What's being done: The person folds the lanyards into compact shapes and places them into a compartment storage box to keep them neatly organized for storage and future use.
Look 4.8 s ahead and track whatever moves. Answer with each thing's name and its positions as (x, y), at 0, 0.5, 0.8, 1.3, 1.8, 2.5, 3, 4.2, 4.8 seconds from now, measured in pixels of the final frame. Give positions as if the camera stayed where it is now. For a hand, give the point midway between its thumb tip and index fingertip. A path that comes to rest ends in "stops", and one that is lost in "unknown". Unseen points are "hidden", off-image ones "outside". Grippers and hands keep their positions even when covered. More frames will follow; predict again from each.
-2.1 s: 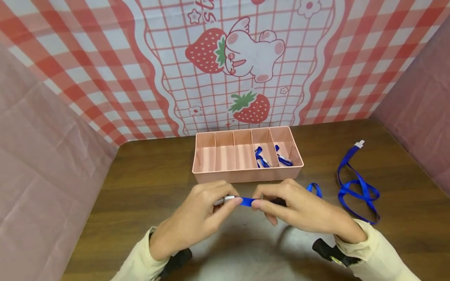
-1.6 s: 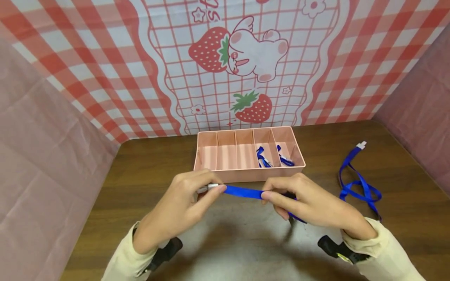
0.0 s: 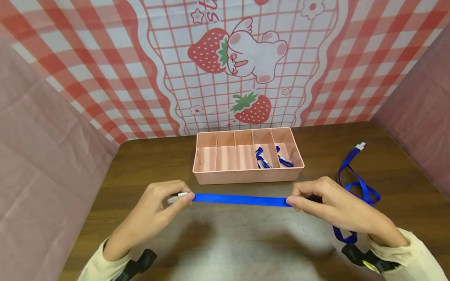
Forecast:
blue lanyard with white clip: (262, 201) (259, 203) (253, 201) (245, 201) (237, 200) (223, 209) (217, 204) (225, 232) (237, 237)
left hand: (198, 198) (185, 198) (178, 198) (165, 196) (154, 199) (127, 213) (119, 204) (150, 212) (241, 218)
right hand: (299, 205) (310, 206) (314, 205) (318, 206) (328, 204) (326, 201) (320, 190) (313, 204) (271, 207)

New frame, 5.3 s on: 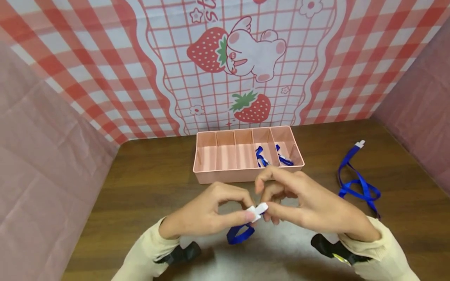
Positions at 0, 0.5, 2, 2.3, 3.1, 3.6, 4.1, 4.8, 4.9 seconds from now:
blue lanyard with white clip: (242, 230) (241, 221) (250, 196) (251, 193) (249, 203) (248, 207) (249, 209) (253, 211) (256, 210)
left hand: (258, 218) (256, 211) (251, 201) (247, 198) (229, 210) (214, 216) (215, 218) (219, 223) (220, 219)
right hand: (263, 200) (254, 194) (262, 196) (266, 193) (282, 200) (295, 200) (299, 202) stops

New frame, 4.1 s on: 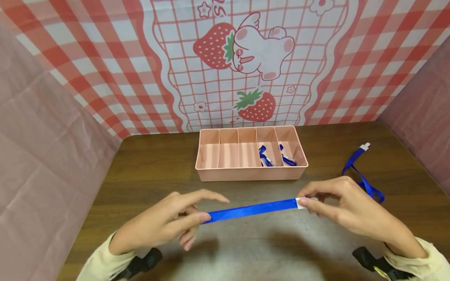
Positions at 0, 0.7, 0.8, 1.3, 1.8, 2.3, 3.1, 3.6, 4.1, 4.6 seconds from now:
blue lanyard with white clip: (253, 209) (257, 211) (260, 210) (263, 206) (263, 211) (259, 208) (256, 201) (255, 199) stops
left hand: (218, 217) (222, 222) (224, 218) (228, 208) (245, 207) (267, 204) (260, 198) (257, 196) (260, 196) (262, 195)
right hand: (304, 203) (305, 201) (306, 201) (305, 201) (294, 208) (277, 207) (263, 197) (260, 200) (264, 194) (271, 197)

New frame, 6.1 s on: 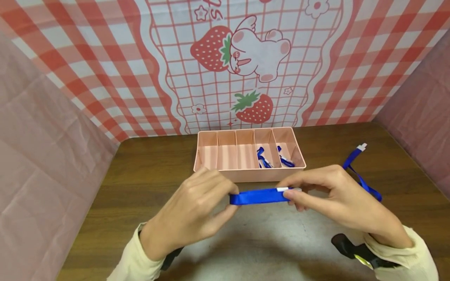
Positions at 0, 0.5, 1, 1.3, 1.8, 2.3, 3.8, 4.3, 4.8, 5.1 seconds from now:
blue lanyard with white clip: (260, 196) (260, 205) (258, 215) (259, 224) (261, 221) (253, 212) (254, 201) (255, 208) (256, 209) (256, 193)
left hand: (243, 200) (239, 207) (243, 226) (248, 242) (261, 228) (264, 204) (254, 206) (257, 206) (253, 209) (226, 181)
right hand: (289, 192) (286, 198) (281, 206) (279, 213) (267, 216) (263, 210) (270, 205) (264, 207) (265, 212) (268, 199)

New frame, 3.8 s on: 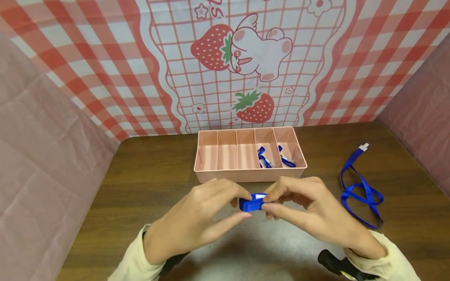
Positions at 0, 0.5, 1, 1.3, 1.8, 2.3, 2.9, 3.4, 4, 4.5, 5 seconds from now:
blue lanyard with white clip: (254, 203) (256, 210) (256, 211) (256, 194) (238, 162) (222, 150) (220, 161) (228, 157) stops
left hand: (255, 208) (257, 207) (254, 210) (226, 182) (213, 177) (213, 179) stops
right hand: (271, 207) (265, 208) (265, 213) (268, 200) (248, 166) (232, 152) (229, 160) (247, 154) (344, 122) (356, 143) (356, 160)

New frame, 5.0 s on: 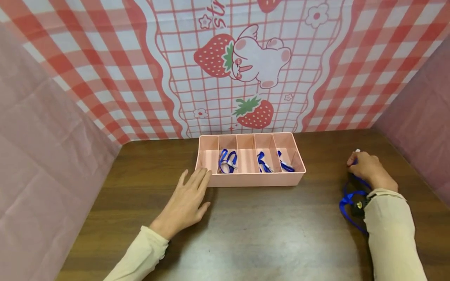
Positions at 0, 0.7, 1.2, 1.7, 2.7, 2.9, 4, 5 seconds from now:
blue lanyard with white clip: (355, 194) (357, 187) (345, 175) (320, 180) (289, 209) (267, 220) (285, 228) (264, 195)
right hand: (353, 165) (348, 146) (330, 135) (314, 139) (276, 182) (259, 190) (255, 199) (281, 207)

